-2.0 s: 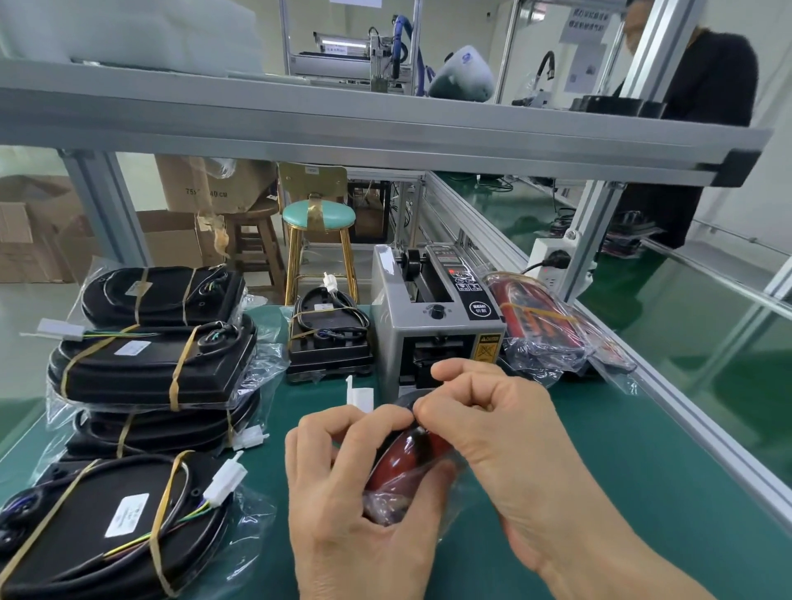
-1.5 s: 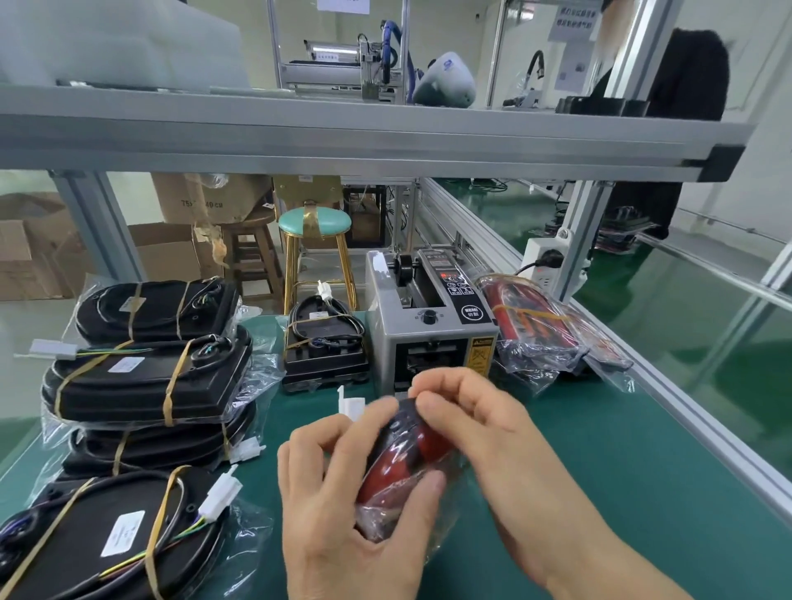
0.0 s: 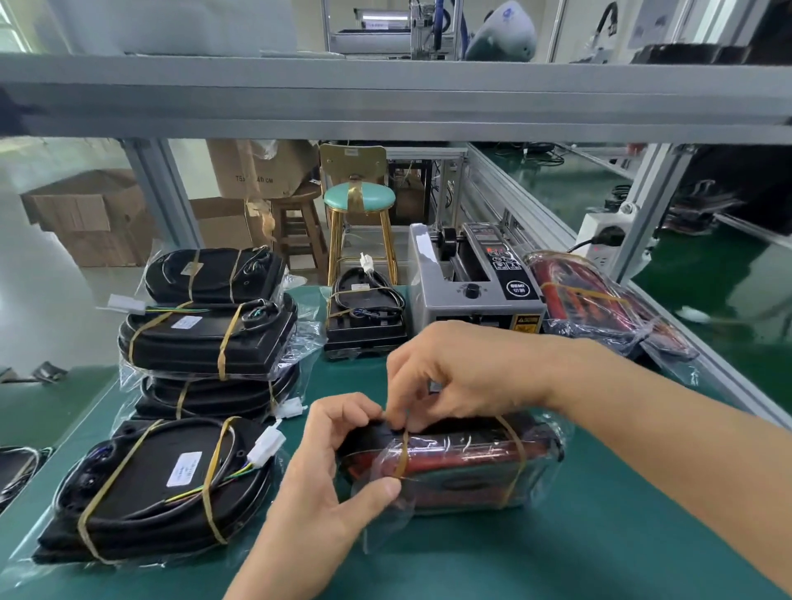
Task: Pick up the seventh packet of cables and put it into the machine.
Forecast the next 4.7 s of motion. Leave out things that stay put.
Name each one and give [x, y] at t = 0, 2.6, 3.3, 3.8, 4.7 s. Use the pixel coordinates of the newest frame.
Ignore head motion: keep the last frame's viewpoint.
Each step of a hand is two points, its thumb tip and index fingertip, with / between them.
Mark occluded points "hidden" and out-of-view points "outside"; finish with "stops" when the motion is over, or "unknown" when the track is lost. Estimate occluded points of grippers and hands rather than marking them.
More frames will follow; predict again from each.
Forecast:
bagged red and black tail light with cable: [448, 460] [419, 480] [408, 507] [416, 510] [430, 495]
left hand: [399, 488]/[372, 424] [394, 511]/[403, 507] [411, 543]/[392, 495] [417, 543]/[410, 486] [412, 542]/[424, 481]
right hand: [408, 418]/[389, 427] [469, 326]/[471, 334] [415, 483]/[420, 499] [413, 483]/[427, 505] [439, 443]/[435, 420]

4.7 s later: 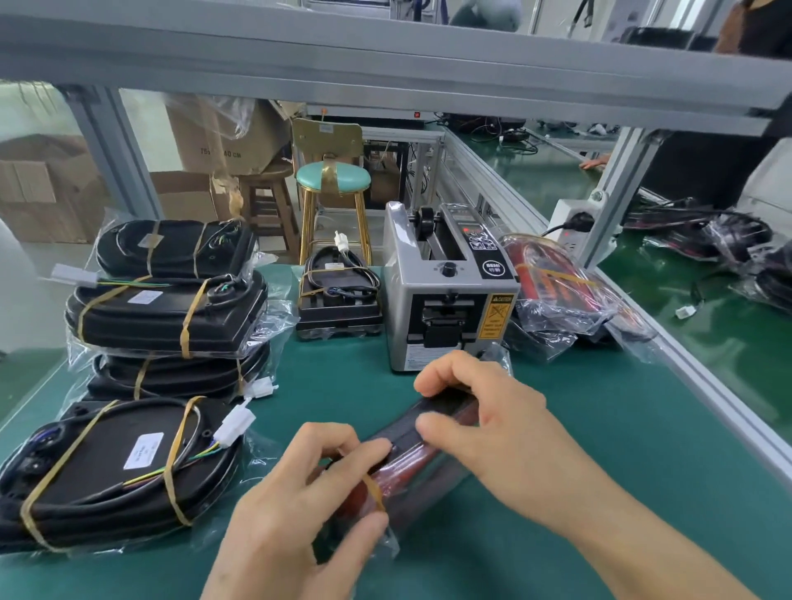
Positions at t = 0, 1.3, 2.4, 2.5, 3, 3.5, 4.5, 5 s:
bagged red and black tail light with cable: [406, 468] [447, 438] [440, 444] [435, 445] [427, 448] [422, 444] [428, 446] [426, 449]
left hand: [388, 514]/[400, 454] [447, 435]/[456, 401] [442, 432]/[461, 404] [437, 436]/[457, 406] [434, 441]/[453, 409] [427, 445]/[448, 411] [431, 456]/[469, 406] [431, 454]/[468, 412]
right hand: [415, 417]/[412, 395] [502, 400]/[496, 379] [460, 323]/[464, 326] [452, 317]/[460, 320] [449, 318]/[473, 326] [477, 377]/[471, 382] [460, 400]/[478, 415] [450, 395]/[457, 371]

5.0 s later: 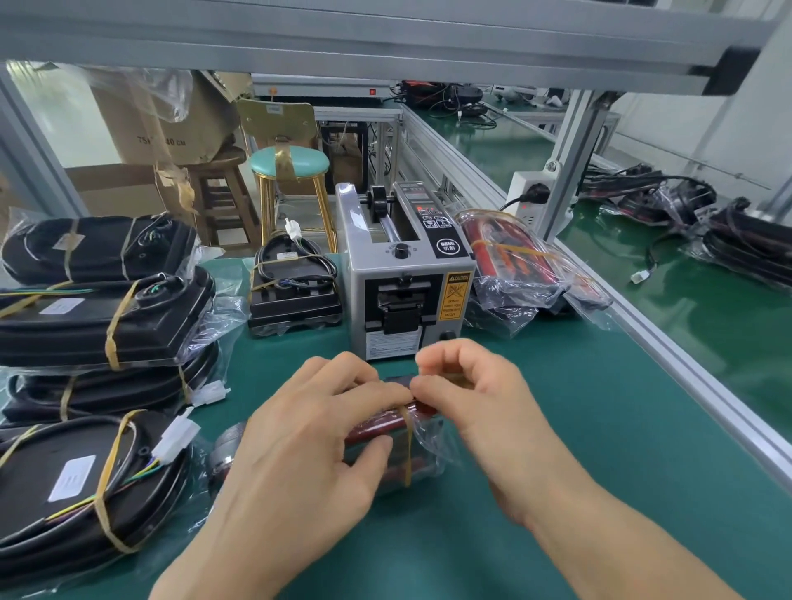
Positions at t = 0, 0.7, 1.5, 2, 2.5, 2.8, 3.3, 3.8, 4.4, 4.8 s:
bagged red and black tail light with cable: [381, 443] [390, 416] [369, 408] [309, 408] [335, 424] [342, 431] [364, 408] [368, 403] [367, 405] [371, 409]
left hand: [386, 448]/[421, 400] [377, 454]/[349, 351] [388, 412]/[389, 351] [308, 393]/[259, 319] [342, 433]/[303, 344] [361, 437]/[324, 357] [394, 406]/[354, 333] [411, 397]/[368, 332] [405, 406]/[392, 352] [421, 405]/[403, 363]
right hand: [405, 383]/[410, 358] [428, 431]/[423, 339] [403, 362]/[409, 380] [458, 366]/[451, 345] [411, 294]/[416, 297] [411, 295]/[429, 313] [384, 334]/[362, 316] [397, 348]/[385, 358] [392, 360]/[399, 371] [391, 364]/[407, 381]

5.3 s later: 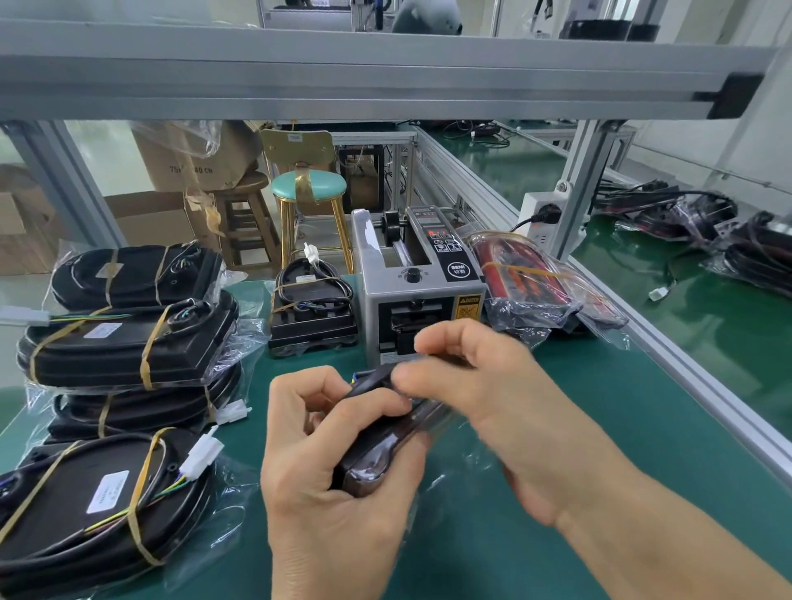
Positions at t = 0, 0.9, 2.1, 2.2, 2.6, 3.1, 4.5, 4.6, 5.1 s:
bagged red and black tail light with cable: [390, 433] [391, 428] [370, 440] [367, 441] [354, 438] [333, 458] [323, 461] [343, 446] [399, 453]
left hand: [436, 434]/[425, 409] [382, 464]/[340, 405] [337, 470]/[303, 428] [335, 472]/[299, 435] [333, 480]/[292, 447] [328, 477]/[301, 436] [334, 475]/[306, 442] [338, 474]/[314, 432] [380, 440]/[377, 410]
right hand: [392, 379]/[405, 350] [413, 457]/[395, 371] [428, 324]/[431, 326] [420, 323]/[427, 326] [418, 313]/[432, 320] [297, 412]/[299, 425] [295, 434]/[313, 382] [351, 405]/[344, 359] [434, 467]/[431, 381]

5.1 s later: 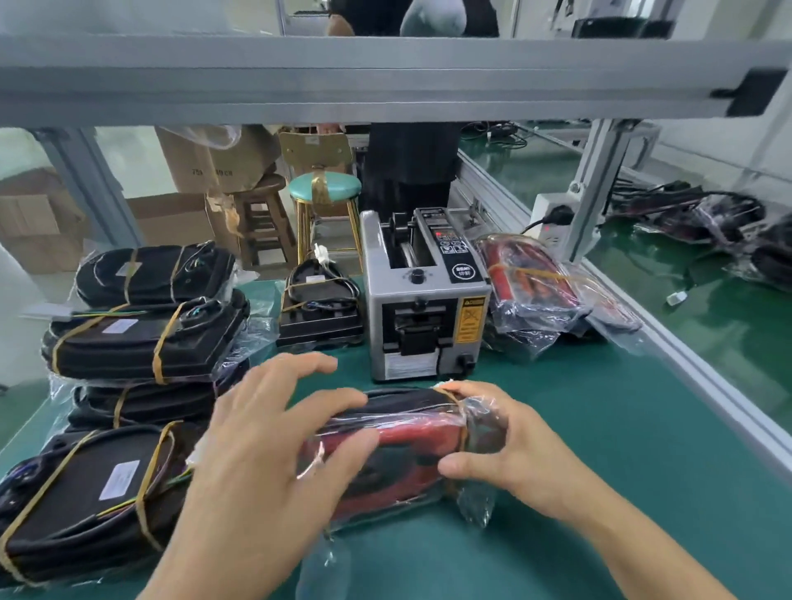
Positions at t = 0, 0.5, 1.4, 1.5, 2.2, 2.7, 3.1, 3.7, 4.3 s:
left hand: [374, 437]/[374, 409] [417, 450]/[426, 417] [398, 471]/[392, 449] [401, 471]/[392, 451] [407, 472]/[391, 445] [406, 464]/[408, 411] [407, 471]/[410, 411] [402, 469]/[409, 441] [391, 447]/[407, 418]
right hand: [432, 467]/[433, 382] [446, 331]/[443, 326] [440, 311]/[440, 328] [423, 342]/[411, 346] [407, 407]/[407, 424] [409, 410]/[408, 430] [406, 406]/[411, 427] [408, 401]/[425, 377] [423, 468]/[426, 383]

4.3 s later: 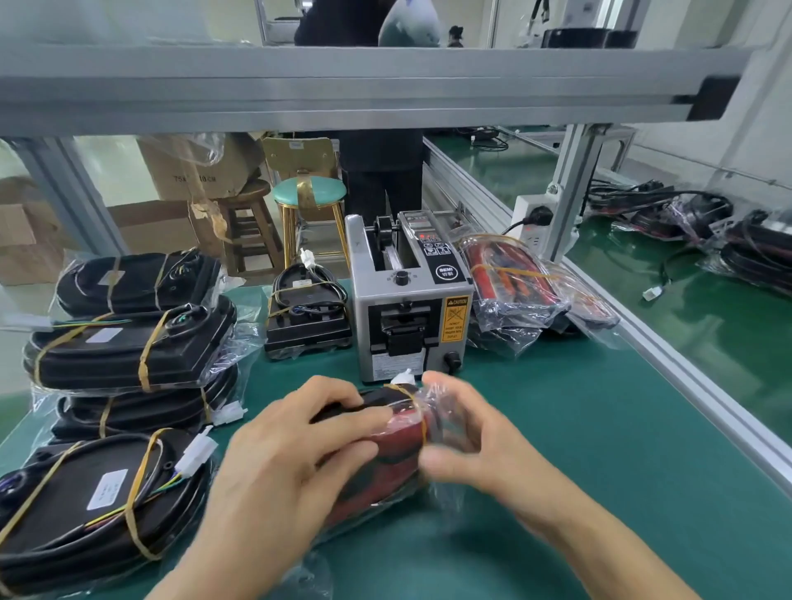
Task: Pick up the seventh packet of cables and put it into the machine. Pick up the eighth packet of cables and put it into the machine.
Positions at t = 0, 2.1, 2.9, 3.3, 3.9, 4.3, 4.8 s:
bagged red and black tail light with cable: [377, 452] [299, 390] [283, 398] [295, 391] [70, 443] [104, 441] [101, 442]
right hand: [410, 463]/[412, 381] [239, 426]/[249, 390] [513, 284]/[514, 311] [495, 280]/[499, 300] [503, 275]/[499, 303] [499, 280]/[497, 309] [499, 281]/[496, 299]

